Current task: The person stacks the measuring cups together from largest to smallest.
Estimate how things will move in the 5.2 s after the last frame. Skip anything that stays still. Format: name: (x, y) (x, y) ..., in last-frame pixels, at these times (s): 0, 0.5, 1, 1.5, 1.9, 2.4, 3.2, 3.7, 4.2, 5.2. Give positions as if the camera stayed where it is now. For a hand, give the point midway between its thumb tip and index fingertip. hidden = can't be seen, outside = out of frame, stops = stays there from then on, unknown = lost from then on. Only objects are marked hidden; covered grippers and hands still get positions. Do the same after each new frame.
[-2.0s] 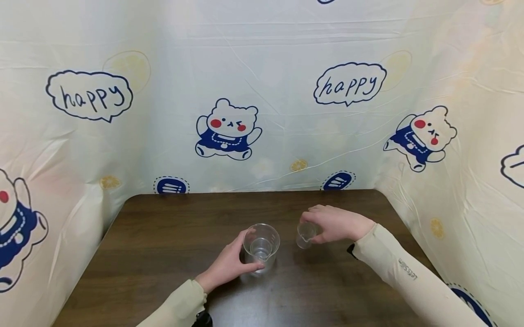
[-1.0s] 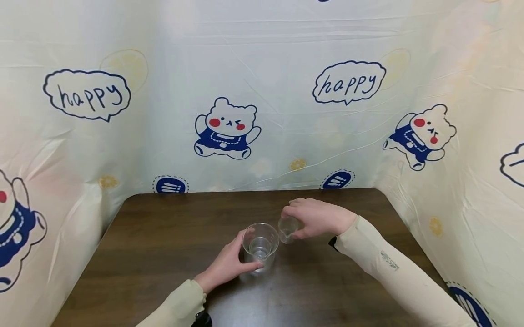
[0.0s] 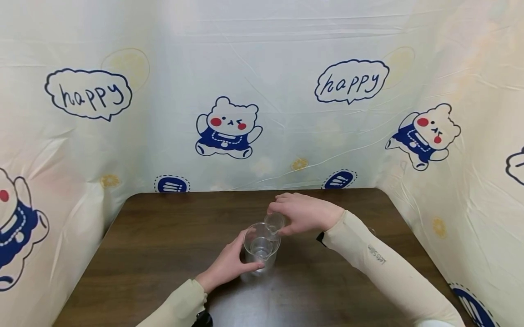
medium clear measuring cup: (274, 226) (266, 230) (264, 235) (262, 239) (261, 242) (260, 245) stops
right hand: (267, 227) (260, 231) (258, 236) (255, 241) (254, 242) (252, 246) (252, 246) (251, 241) (257, 240) (284, 230)

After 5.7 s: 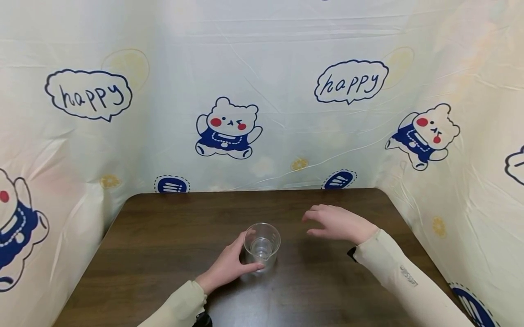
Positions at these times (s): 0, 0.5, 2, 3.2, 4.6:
right hand: (300, 229) (318, 226) (364, 235) (362, 236) (352, 240)

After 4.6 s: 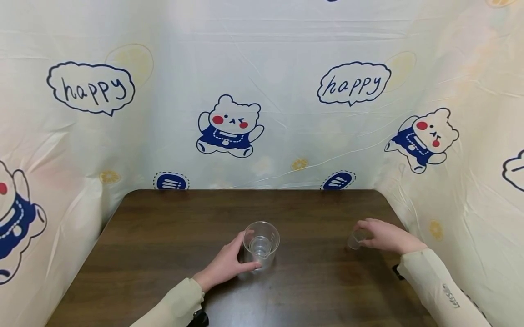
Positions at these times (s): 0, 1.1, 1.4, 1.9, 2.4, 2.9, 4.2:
small clear measuring cup: (357, 238) (343, 237) (343, 235) (335, 233) (327, 232) (316, 232) (287, 227)
right hand: (351, 241) (337, 239) (337, 237) (330, 233) (321, 231) (311, 231) (279, 228)

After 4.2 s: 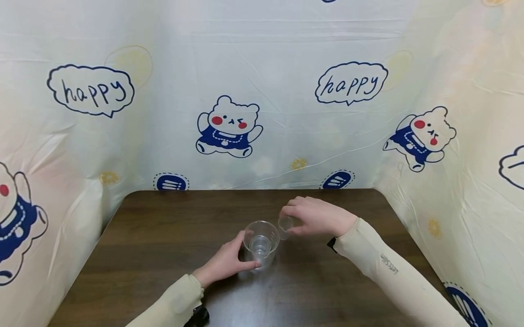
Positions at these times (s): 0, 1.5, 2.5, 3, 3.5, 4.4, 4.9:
small clear measuring cup: (286, 226) (261, 238) (260, 241) (260, 242) stops
right hand: (279, 227) (255, 239) (254, 242) (253, 242) (253, 242) (254, 236) (266, 231)

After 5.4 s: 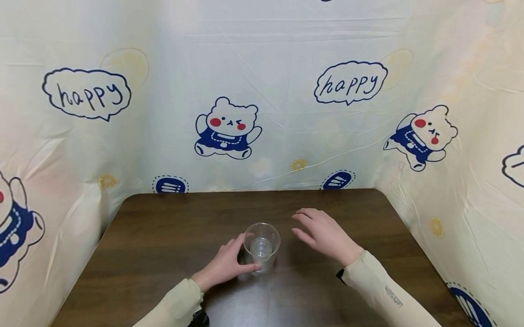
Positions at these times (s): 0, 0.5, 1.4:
right hand: (285, 226) (300, 226) (299, 233)

